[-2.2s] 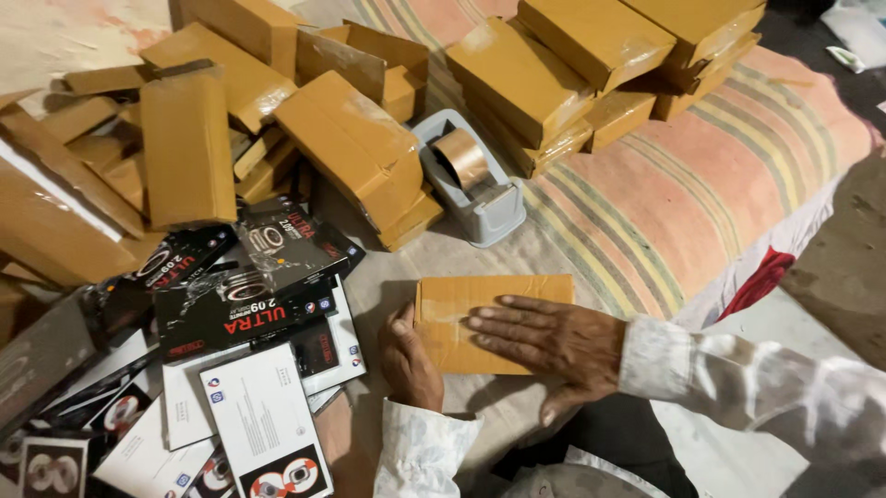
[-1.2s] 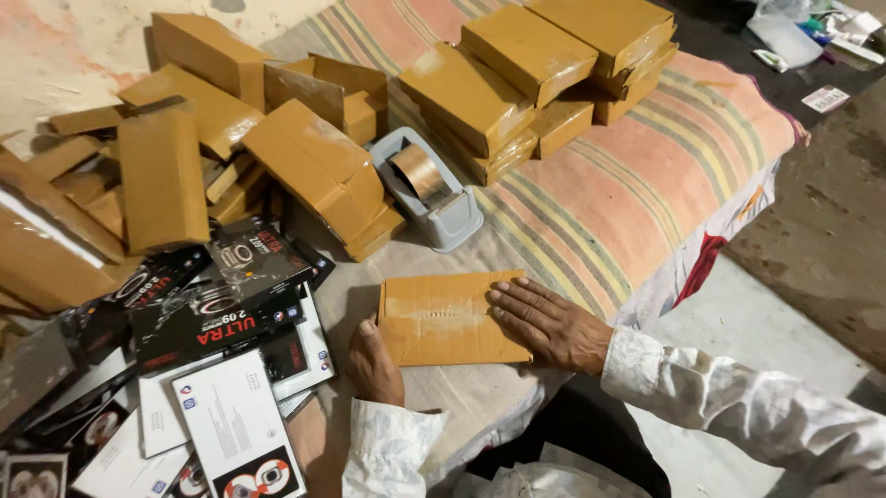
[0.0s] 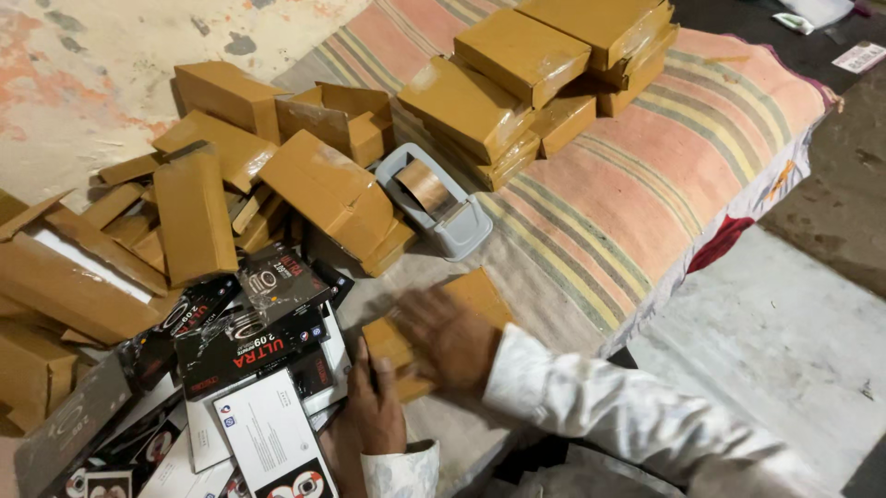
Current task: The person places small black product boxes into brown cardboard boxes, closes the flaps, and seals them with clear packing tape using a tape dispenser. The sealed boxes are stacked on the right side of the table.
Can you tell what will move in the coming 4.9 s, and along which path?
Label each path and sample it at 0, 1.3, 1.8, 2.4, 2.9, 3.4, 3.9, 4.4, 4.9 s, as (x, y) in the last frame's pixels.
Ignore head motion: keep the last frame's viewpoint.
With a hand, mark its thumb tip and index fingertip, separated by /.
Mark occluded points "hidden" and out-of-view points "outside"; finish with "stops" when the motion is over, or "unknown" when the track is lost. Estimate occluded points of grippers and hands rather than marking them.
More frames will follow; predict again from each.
wide brown cardboard box: (436, 333) (436, 339) (441, 347) (443, 362) (467, 321) (441, 402) (450, 418) (495, 406) (462, 389)
left hand: (383, 359)/(361, 339) (427, 358)/(392, 328) (424, 372)/(379, 344) (407, 373)/(394, 354) (448, 383)/(438, 357) (457, 400)/(439, 365) (406, 389)/(411, 363) (490, 439)/(487, 389) (463, 418)/(452, 385)
right hand: (403, 377)/(397, 310) (428, 321)/(430, 290) (454, 338)/(475, 293) (485, 310)/(505, 245) (489, 342)/(488, 298) (487, 438)/(472, 362) (496, 457)/(474, 377) (459, 372)/(493, 267) (493, 442)/(500, 339)

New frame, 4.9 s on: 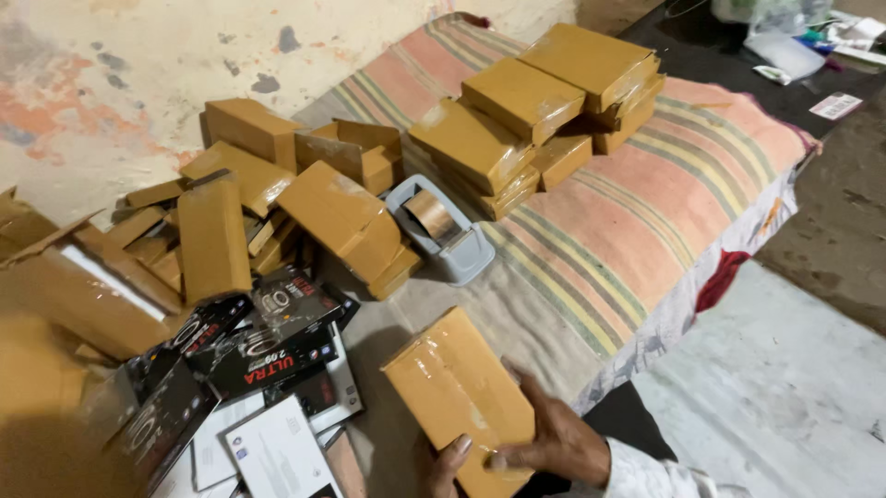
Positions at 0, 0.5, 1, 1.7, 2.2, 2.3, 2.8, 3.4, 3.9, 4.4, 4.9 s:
wide brown cardboard box: (464, 401) (644, 190) (650, 144) stops
narrow brown cardboard box: hidden (424, 122) (424, 122) (415, 126) (417, 338) (407, 371) (398, 355) (399, 343) (411, 356) (413, 340) (418, 336)
black smartwatch box with white back: (281, 457) (281, 457) (281, 457) (281, 457) (281, 457) (281, 457) (266, 487) (515, 423) (524, 408) (530, 388) (542, 367)
left hand: (465, 439)/(454, 407) (460, 390)/(458, 378) (446, 392)/(453, 381) (435, 388)/(430, 381) (414, 398)/(408, 396) (391, 413)/(388, 407) (342, 484)/(249, 491) (439, 413)/(434, 404) (479, 437)/(476, 392) (471, 388)/(467, 387) (465, 371)/(473, 355)
right hand: (494, 456)/(501, 357) (638, 248)/(638, 234) (638, 164)/(672, 182) (417, 173)/(420, 154) (479, 375)/(477, 369) (485, 407)/(468, 391) (482, 424)/(461, 389) (546, 420)/(527, 401) (541, 376)/(519, 392) (537, 364)/(519, 375) (542, 339)/(525, 358)

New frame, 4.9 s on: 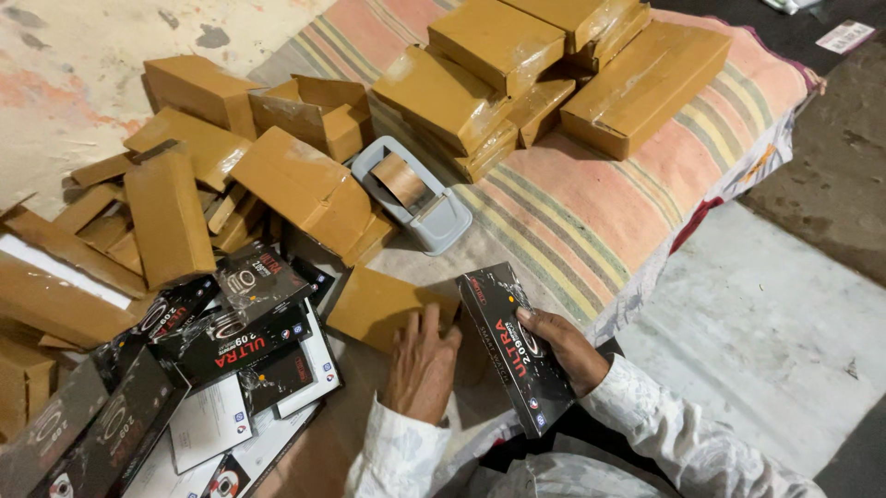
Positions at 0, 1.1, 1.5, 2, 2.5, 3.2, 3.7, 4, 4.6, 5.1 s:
narrow brown cardboard box: (393, 313) (363, 339) (360, 343) (368, 349) (359, 343) (367, 347) (374, 352) (374, 359) (386, 372) (358, 364)
black smartwatch box with white back: (515, 350) (545, 251) (463, 282) (457, 300) (274, 394) (187, 443) (206, 472) (211, 491) outside (238, 449)
left hand: (442, 347)/(450, 330) (414, 279)/(408, 281) (377, 281)/(370, 293) (385, 291)/(378, 298) (267, 315)/(284, 323) (310, 346)/(299, 338) (319, 372)/(314, 344) (331, 375)/(313, 344) (346, 405)/(327, 344) (311, 363)/(291, 355)
right hand: (521, 311)/(504, 330) (553, 267)/(546, 238) (489, 280)/(493, 258) (471, 310)/(472, 287) (400, 347)/(402, 265) (393, 346)/(376, 311) (382, 354)/(384, 323) (385, 336)/(380, 330) (381, 377)/(373, 337) (378, 402)/(379, 331)

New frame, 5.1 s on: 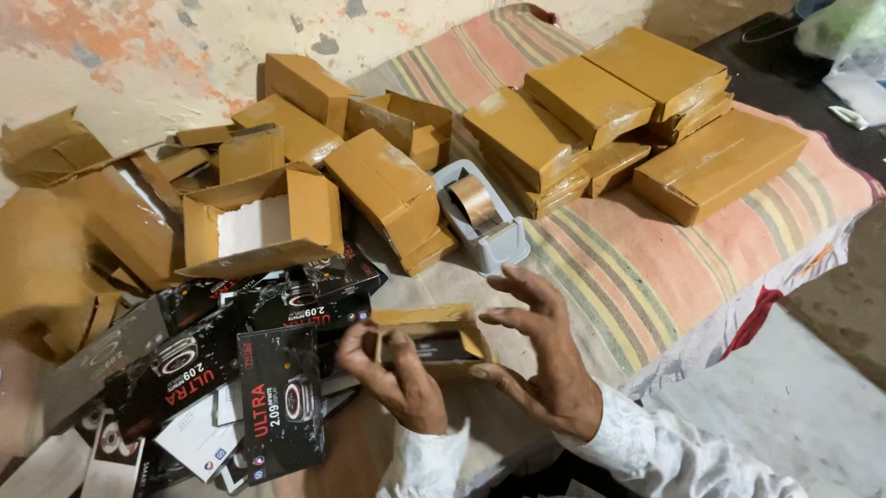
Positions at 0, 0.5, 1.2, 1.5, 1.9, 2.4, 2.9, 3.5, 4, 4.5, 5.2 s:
narrow brown cardboard box: (429, 349) (448, 344) (464, 341) (469, 340) (461, 344) (469, 343) (468, 343) (470, 346) (465, 352) (448, 330) (438, 329)
black smartwatch box with white back: (433, 350) (450, 337) hidden hidden hidden hidden hidden hidden hidden hidden hidden
left hand: (397, 335)/(376, 325) (414, 334)/(409, 323) (420, 308)/(414, 298) (435, 304)/(430, 310) (424, 317)/(423, 322) (439, 318)/(432, 305) (441, 309)/(447, 304) (457, 333)/(456, 310) (476, 360)/(429, 332) (484, 350)/(483, 274) (502, 334)/(481, 278)
right hand: (471, 374)/(488, 308) (493, 349)/(490, 324) (504, 328)/(497, 307) (517, 312)/(508, 297) (504, 325)/(489, 315) (511, 312)/(501, 299) (505, 308)/(497, 299) (495, 340)/(478, 313) (493, 359)/(487, 330) (517, 326)/(520, 299) (482, 221)/(496, 227)

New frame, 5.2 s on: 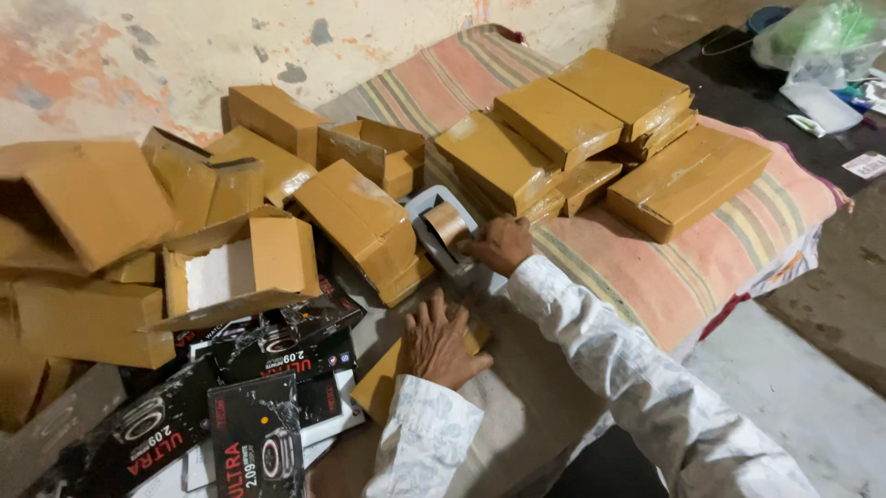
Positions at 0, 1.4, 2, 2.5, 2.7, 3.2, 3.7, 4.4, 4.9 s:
narrow brown cardboard box: (419, 360) (421, 358) (435, 432) (437, 441) (435, 442) (443, 392) (431, 376) (440, 386) (437, 406)
left hand: (486, 362)/(461, 305) (486, 356)/(473, 286) (499, 450)/(473, 345) (502, 460)/(472, 351) (500, 462)/(473, 354) (503, 416)/(409, 353) (436, 366)/(404, 343) (424, 398)/(412, 374) (384, 396)/(387, 374)
right hand: (460, 245)/(474, 250) (497, 289)/(502, 289) (506, 365)/(479, 306) (495, 402)/(468, 352) (495, 391)/(493, 304) (491, 406)/(480, 326) (456, 363)/(438, 324) (441, 380)/(449, 371) (489, 359)/(458, 381)

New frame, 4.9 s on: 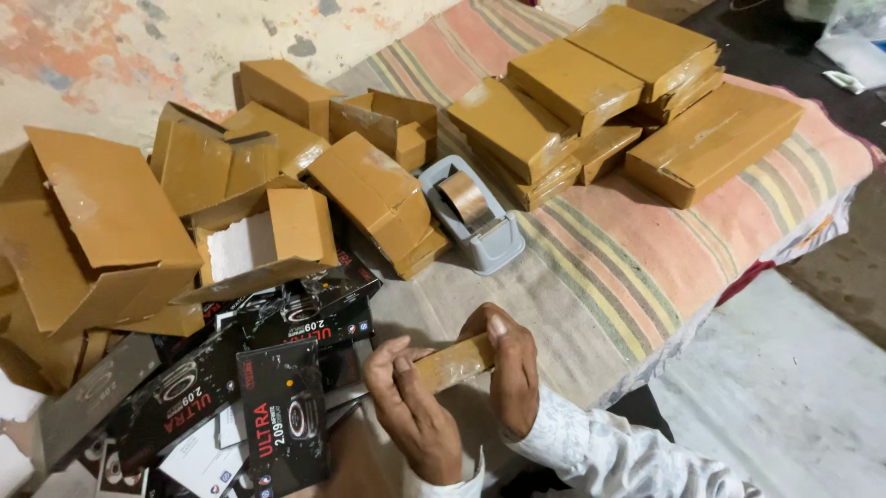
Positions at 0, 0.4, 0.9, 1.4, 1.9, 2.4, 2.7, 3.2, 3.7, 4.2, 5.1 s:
narrow brown cardboard box: (451, 368) (473, 361) (440, 367) (449, 360) (454, 360) (468, 353) (460, 350) (460, 348) (464, 349) (467, 354) (457, 353)
left hand: (399, 358)/(401, 337) (495, 359)/(482, 307) (366, 367)/(366, 355) (416, 351)/(383, 334) (387, 347)/(390, 348) (394, 368)/(405, 364) (409, 360)/(398, 350) (411, 364)/(396, 346) (407, 357)/(397, 346) (408, 362)/(399, 350) (390, 364)/(389, 353)
right hand: (503, 322)/(472, 345) (504, 328)/(466, 326) (501, 309)/(490, 290) (502, 302)/(495, 296) (514, 306)/(501, 292) (525, 306)/(525, 316) (517, 296)/(516, 308) (520, 290)/(517, 300) (530, 313)/(521, 289) (507, 396)/(537, 294) (510, 373)/(522, 298)

